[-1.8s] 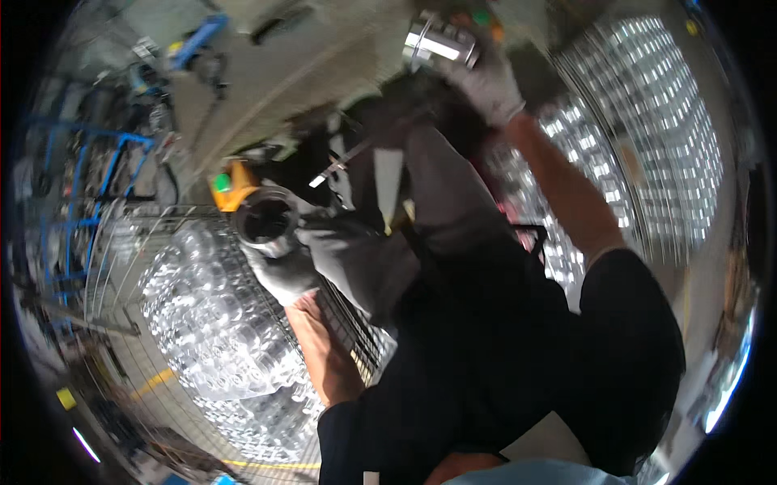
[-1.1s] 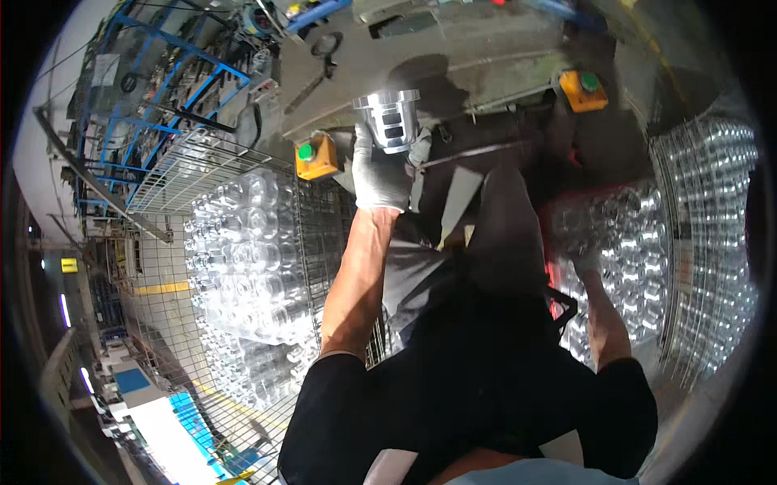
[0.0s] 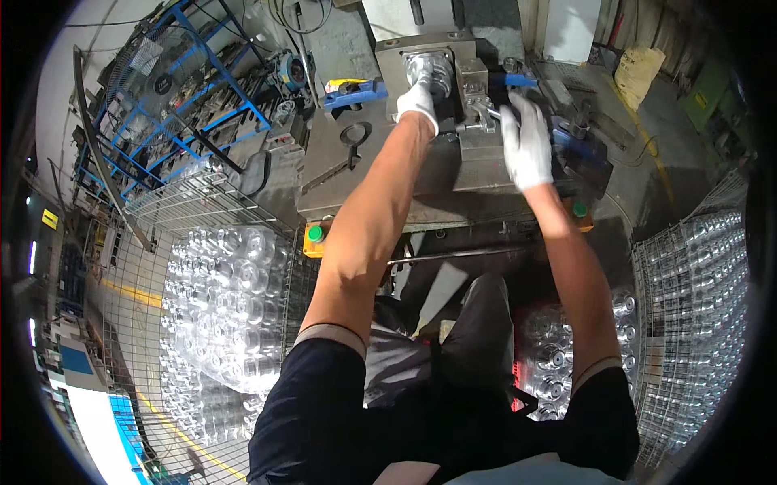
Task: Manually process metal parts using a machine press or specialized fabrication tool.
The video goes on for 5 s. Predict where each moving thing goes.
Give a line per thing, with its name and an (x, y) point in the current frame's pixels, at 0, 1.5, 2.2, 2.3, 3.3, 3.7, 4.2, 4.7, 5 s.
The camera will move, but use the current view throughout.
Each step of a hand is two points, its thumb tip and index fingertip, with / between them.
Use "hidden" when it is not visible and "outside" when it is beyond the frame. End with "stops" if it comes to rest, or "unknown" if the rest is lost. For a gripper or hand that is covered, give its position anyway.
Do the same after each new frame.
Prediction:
shiny metal cup: (429, 74) (479, 89) (479, 89) (479, 89) (572, 265) (555, 332) (553, 337) hidden hidden
shiny metal cup: hidden hidden (199, 292) (191, 294) (325, 290) (384, 278) (432, 224) (477, 100) (473, 90)
red-handled toggle clamp lever: (510, 119) (580, 124) (561, 144) (542, 141) stops
left hand: (431, 85)/(429, 84) (226, 297)/(217, 299) (206, 284)/(193, 287) (197, 283)/(185, 289) (304, 298)/(320, 282) (365, 275)/(383, 266) (407, 218)/(432, 211) (466, 97)/(479, 107) (468, 88)/(476, 99)
right hand: (506, 112)/(518, 96) (583, 237)/(601, 215) (553, 160)/(567, 162) (496, 170)/(520, 163) (568, 277)/(596, 259) (550, 339)/(572, 330) (554, 337)/(576, 327) (551, 296)/(567, 283) (550, 254)/(565, 235)

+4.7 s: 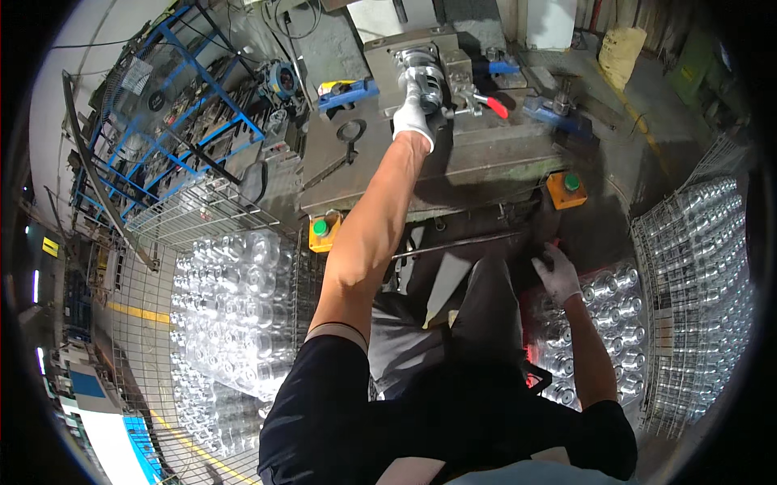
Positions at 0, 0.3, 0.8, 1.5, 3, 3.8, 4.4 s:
clear plastic tray: hidden hidden hidden hidden (338, 469) (253, 398) (205, 284)
red-handled toggle clamp lever: (497, 108) (497, 108) (500, 68) hidden hidden (490, 84) (490, 84)
left hand: (409, 78)/(425, 85) (410, 68)/(421, 79) (416, 70)/(426, 84) (346, 247)/(327, 216) (316, 478)/(321, 472) (263, 449)/(273, 427) (283, 403)/(290, 388)
right hand: (537, 261)/(550, 244) (527, 220)/(539, 198) (499, 54)/(500, 65) (560, 191)/(569, 169) (388, 281)/(381, 267) (284, 345)/(276, 333) (309, 292)/(304, 270)

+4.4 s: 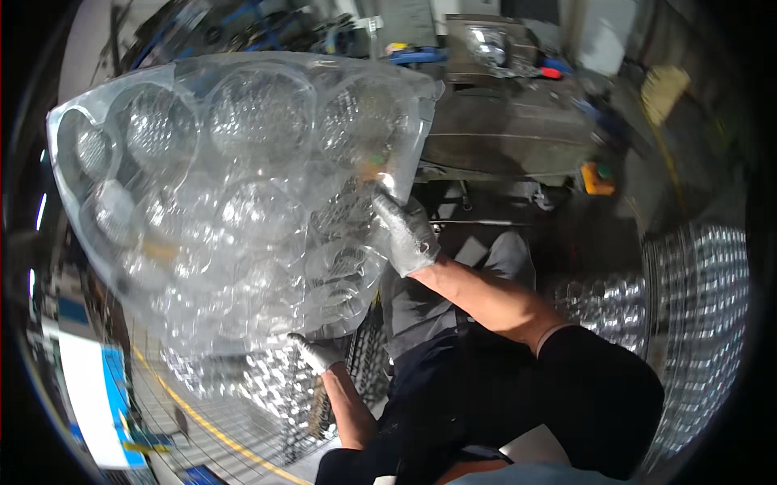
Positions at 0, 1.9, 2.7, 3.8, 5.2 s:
shiny metal cup: (488, 46) (488, 46) (488, 46) (583, 212) hidden
shiny metal cup: hidden hidden hidden (328, 220) (492, 55)
clear plastic tray: (243, 194) (586, 356) (587, 318) stops
left hand: (287, 336)/(295, 325) (556, 259)/(552, 246) (283, 244)/(275, 240) (308, 225)/(319, 213) (484, 57)/(495, 54)
right hand: (374, 197)/(370, 180) (611, 397)/(621, 399) (578, 92)/(592, 94) (584, 224)/(605, 218) (572, 187)/(587, 161)

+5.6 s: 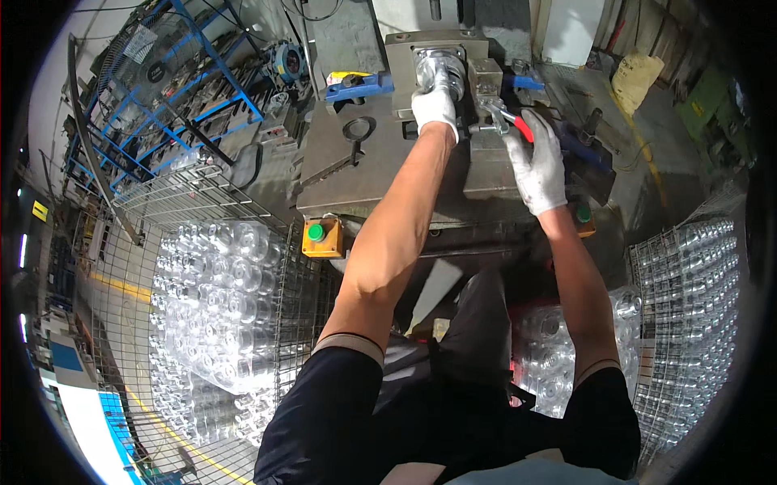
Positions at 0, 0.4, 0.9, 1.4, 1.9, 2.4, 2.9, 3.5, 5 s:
shiny metal cup: (439, 74) (412, 69) (403, 66) (403, 66) (403, 66) (403, 66) (401, 86) (581, 265) hidden
shiny metal cup: hidden hidden hidden hidden (173, 315) (167, 320) (204, 338) (385, 309) (396, 65)
red-handled toggle clamp lever: (523, 129) (502, 74) (510, 84) (510, 84) (501, 94) (492, 120) stops
left hand: (422, 68)/(413, 79) (416, 65)/(416, 80) (334, 251)/(301, 225) (244, 286)/(239, 281) (181, 306)/(169, 309) (163, 313)/(155, 319) (206, 346)/(202, 341) (337, 311)/(365, 289) (392, 77)/(399, 74)
right hand: (491, 135)/(507, 105) (503, 59)/(495, 66) (558, 205)/(572, 183) (554, 221)/(570, 195) (505, 103)/(511, 83) (422, 154)/(445, 128) (398, 82)/(423, 91) (564, 272)/(593, 252) (512, 224)/(525, 188)

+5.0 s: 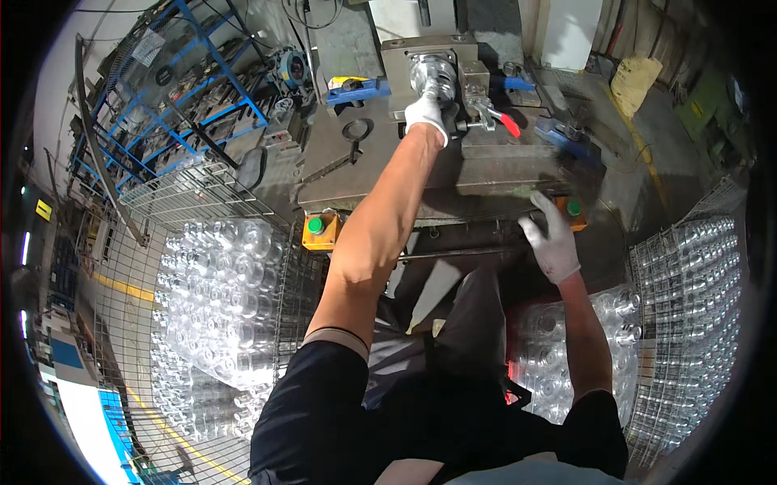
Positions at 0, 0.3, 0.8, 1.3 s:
shiny metal cup: (433, 78) (417, 73) (432, 83) (432, 83)
red-handled toggle clamp lever: (510, 125) (497, 107) (506, 106) (506, 106)
left hand: (429, 88)/(435, 85) (443, 91)/(437, 83) (400, 158)/(386, 146) (350, 239)/(329, 212)
right hand: (524, 222)/(539, 192) (510, 105)/(512, 97) (537, 146)/(543, 133) (566, 208)/(579, 186)

